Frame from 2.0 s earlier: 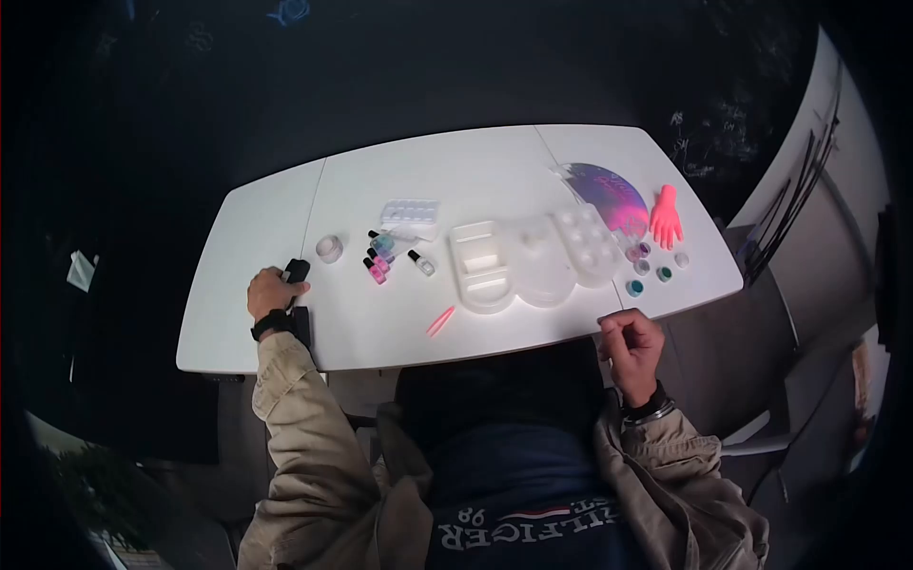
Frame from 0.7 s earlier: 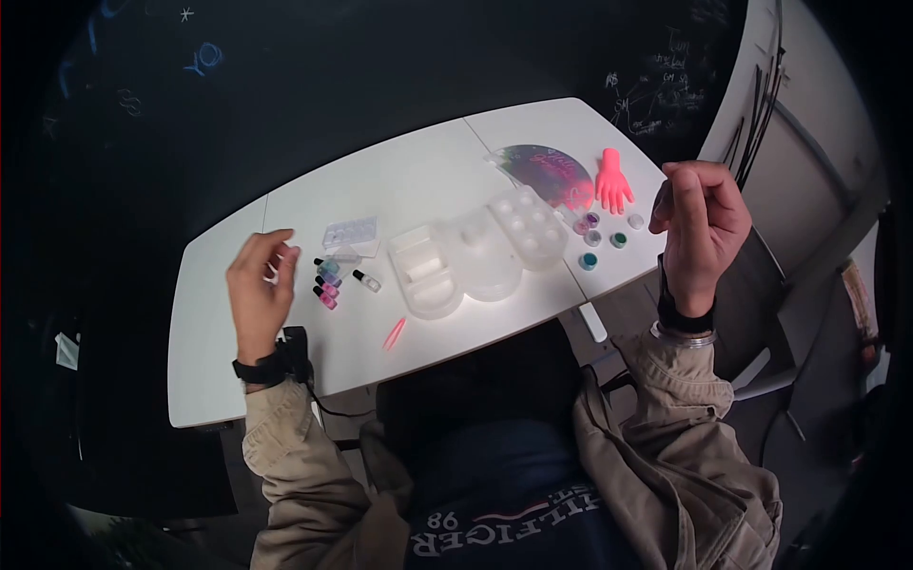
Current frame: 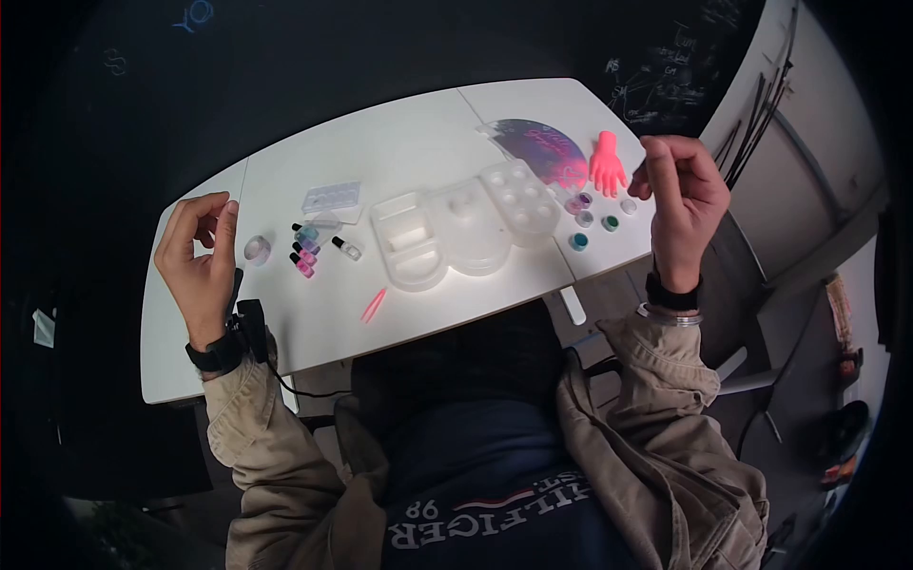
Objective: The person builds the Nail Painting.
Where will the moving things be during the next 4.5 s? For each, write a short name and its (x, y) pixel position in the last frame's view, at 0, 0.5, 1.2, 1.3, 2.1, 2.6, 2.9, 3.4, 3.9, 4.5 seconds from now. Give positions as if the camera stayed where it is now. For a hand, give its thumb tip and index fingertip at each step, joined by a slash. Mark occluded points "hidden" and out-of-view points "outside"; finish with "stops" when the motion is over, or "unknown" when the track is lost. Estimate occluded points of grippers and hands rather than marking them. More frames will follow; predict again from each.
teal glitter jar: (578, 241) (578, 241) (581, 239) (580, 239) (541, 197) (528, 201) (514, 208) (504, 214) stops
left hand: (231, 202)/(226, 198) (234, 201)/(229, 199) (365, 238)/(362, 218) (386, 253)/(384, 226) (377, 283)/(382, 236) (367, 246)/(359, 207) (343, 223)/(335, 194) (348, 221)/(342, 192) (345, 220)/(339, 197) (399, 240)/(395, 220)
right hand: (650, 145)/(644, 142) (599, 192)/(608, 179) (575, 246)/(579, 228) (575, 248)/(578, 232) (549, 210)/(542, 186) (541, 211)/(528, 186) (527, 216)/(515, 188) (514, 222)/(509, 212) (529, 213)/(516, 202) (593, 152)/(592, 146)

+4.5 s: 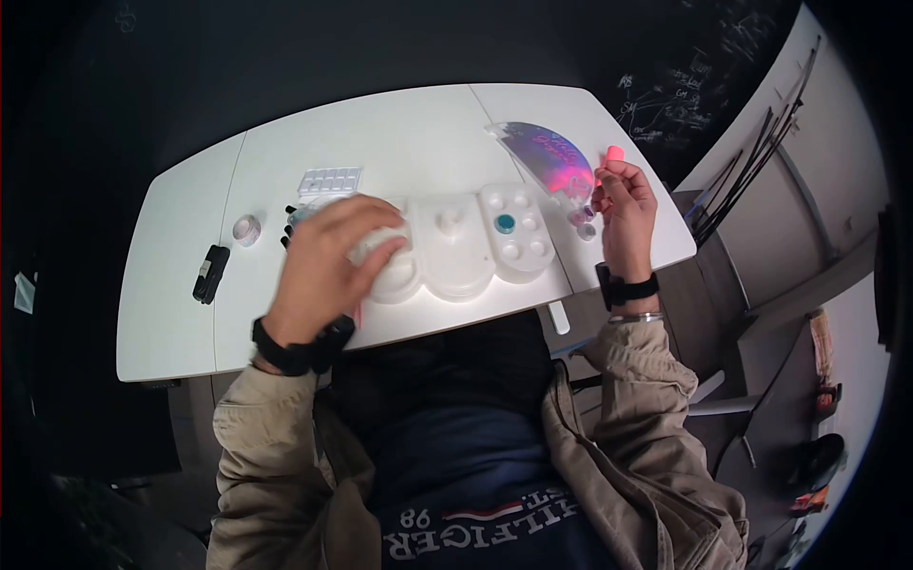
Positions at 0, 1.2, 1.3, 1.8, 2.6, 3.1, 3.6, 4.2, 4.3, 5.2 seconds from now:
purple glitter jar: (588, 212) (588, 212) (588, 212) (589, 214) (591, 216) (579, 190) (508, 194) (495, 200) stops
left hand: (396, 243)/(394, 221) (523, 349)/(512, 322) (521, 348)/(509, 324) (505, 309)/(488, 291) (362, 200)/(353, 167) (354, 197)/(346, 164) (356, 205)/(350, 171) (358, 207)/(352, 182) (357, 207)/(352, 183) (332, 198)/(329, 195)
right hand: (605, 171)/(605, 164) (487, 231)/(480, 216) (482, 239)/(471, 222) (534, 204)/(532, 194) (594, 221)/(592, 214) (584, 199)/(581, 186) (515, 203)/(511, 193) (530, 219)/(495, 199) (529, 218)/(495, 199) (578, 218)/(582, 201)

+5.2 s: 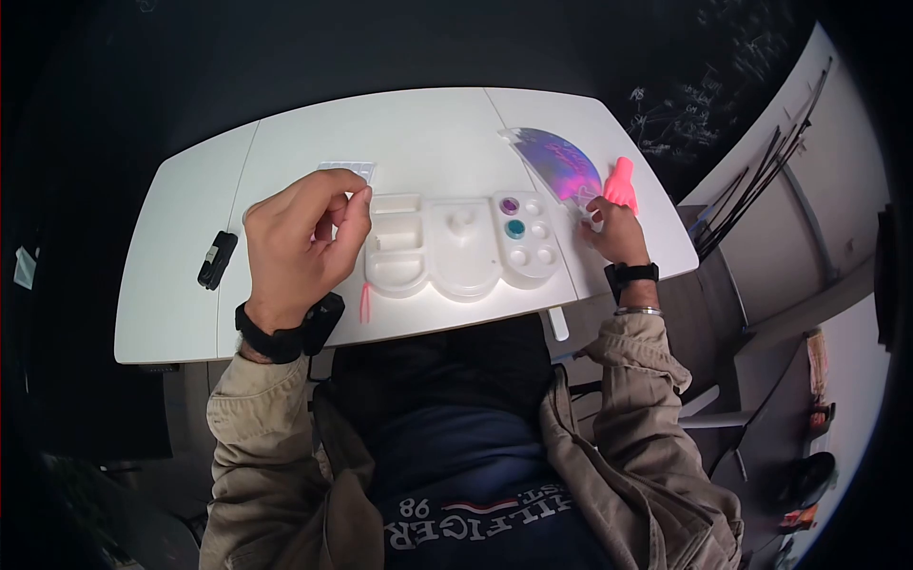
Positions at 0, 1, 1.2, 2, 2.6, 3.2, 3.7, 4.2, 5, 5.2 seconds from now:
pink glitter jar: (591, 221) (533, 206) stops
green glitter jar: (618, 247) (618, 247) (618, 247) (620, 244) (621, 242) (601, 224) (543, 228) stops
left hand: (357, 191)/(356, 187) (366, 197)/(365, 198) (368, 198)/(365, 198) (357, 196)/(355, 192) (356, 197)/(355, 194) (365, 199)/(363, 199) (370, 205)/(369, 202) stops
right hand: (586, 227)/(591, 211) (547, 216)/(536, 207) (553, 214)/(535, 206) (582, 214)/(576, 192) (610, 246)/(615, 225) (596, 233)/(597, 214) (548, 235)/(544, 223) (544, 239)/(538, 229) (593, 244)/(593, 233) (592, 242)/(591, 229)

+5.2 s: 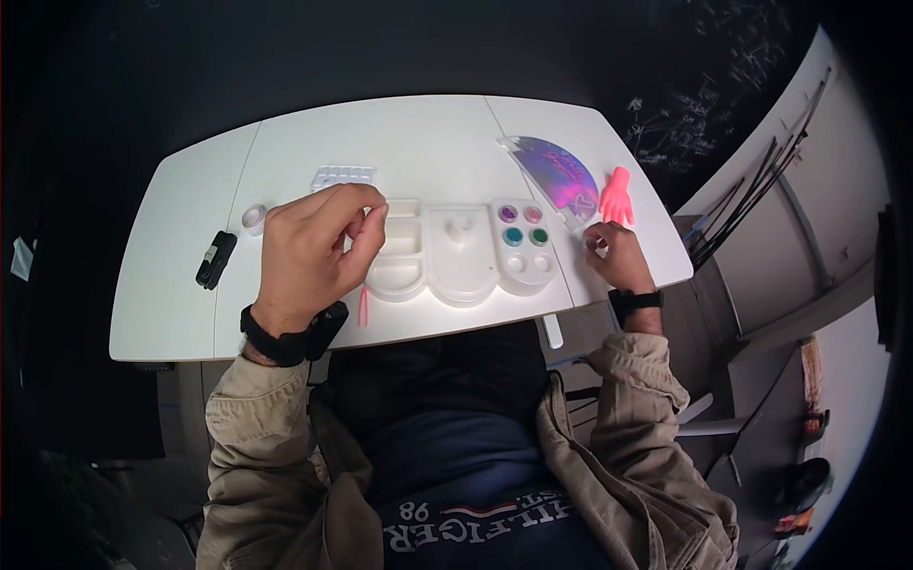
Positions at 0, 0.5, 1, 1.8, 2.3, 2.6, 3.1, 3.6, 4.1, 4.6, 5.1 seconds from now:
silver glitter jar: (592, 242) (539, 252) (519, 260) stops
white glitter jar: (632, 243) (632, 243) (632, 243) (632, 244) (632, 245) (610, 238) (550, 253) (544, 260) stops
right hand: (590, 250)/(588, 237) (542, 263)/(540, 248) (523, 268)/(527, 262) (608, 239)/(613, 226) (626, 250)/(631, 236) (605, 248)/(603, 234) (553, 264)/(553, 251) (549, 270)/(554, 262) (563, 254)/(570, 242) (600, 236)/(613, 215) (614, 228)/(623, 223)

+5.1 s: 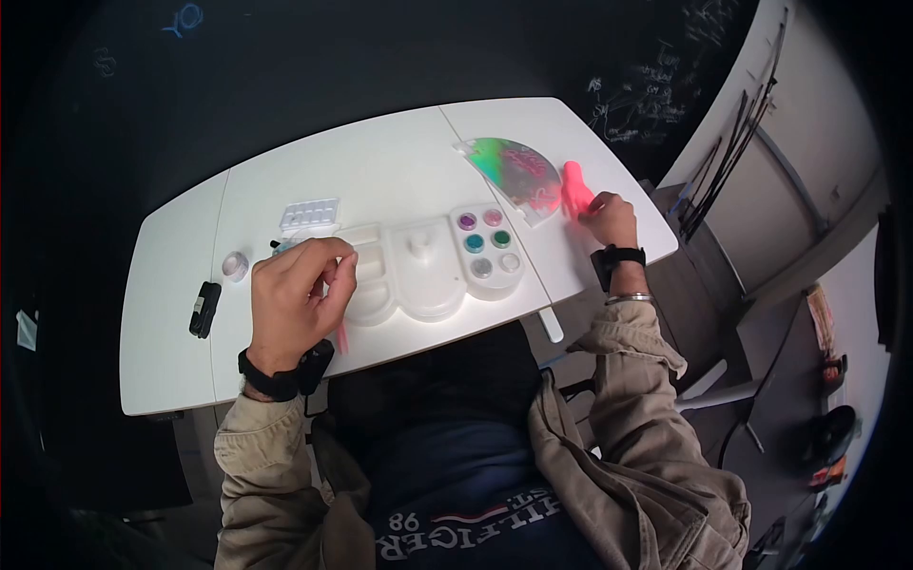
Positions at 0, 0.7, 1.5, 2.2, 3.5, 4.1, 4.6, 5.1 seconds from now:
pink practice hand: (576, 192) (459, 197) (416, 247) (415, 249) (429, 251) stops
left hand: (346, 257)/(344, 257) (352, 259)/(350, 260) (350, 256)/(345, 258) (347, 257)/(344, 258) (230, 238)/(225, 239) (252, 237)/(245, 241) (320, 254)/(314, 253) (391, 310)/(385, 292)
right hand: (583, 215)/(592, 208) (508, 210)/(493, 198) (434, 296)/(434, 262) (420, 301)/(418, 260) (508, 315)/(509, 310) (512, 302)/(513, 296) (517, 288)/(519, 282) (504, 295)/(505, 269)

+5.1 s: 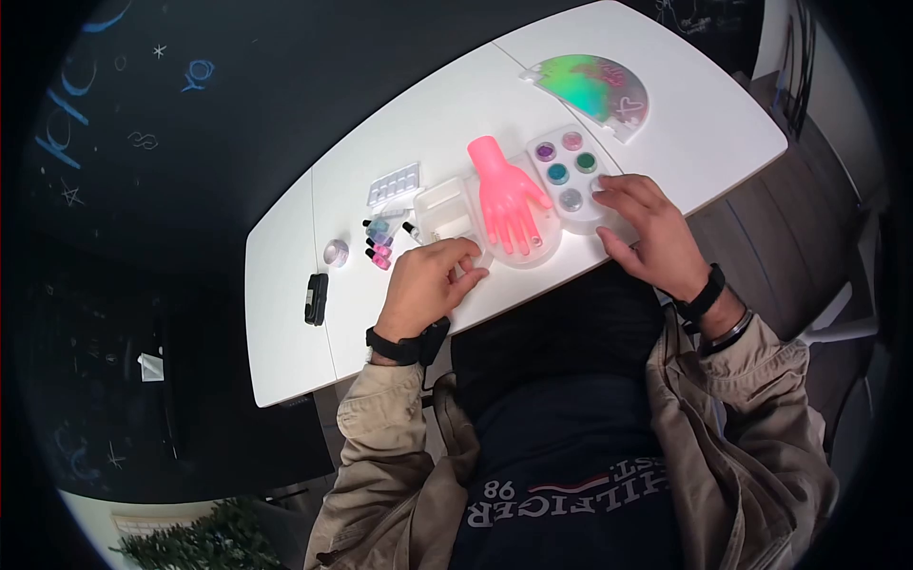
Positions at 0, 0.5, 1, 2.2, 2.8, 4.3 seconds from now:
white plastic organizer tray: (514, 209) (507, 212) (502, 230) (502, 230) (502, 230) (512, 216)
holographic semicircular sign: (592, 90) (592, 90) (592, 90) (582, 73) (394, 157) (530, 121)
left hand: (481, 273)/(471, 255) (464, 262)/(459, 232) (431, 249)/(441, 218) (397, 242)/(412, 218) (329, 219)/(335, 188) (475, 249)/(454, 211)
right hand: (607, 232)/(602, 200) (581, 278)/(573, 254) (613, 210)/(608, 189) (614, 123)/(616, 115) (512, 208)/(475, 178) (552, 129)/(560, 115)

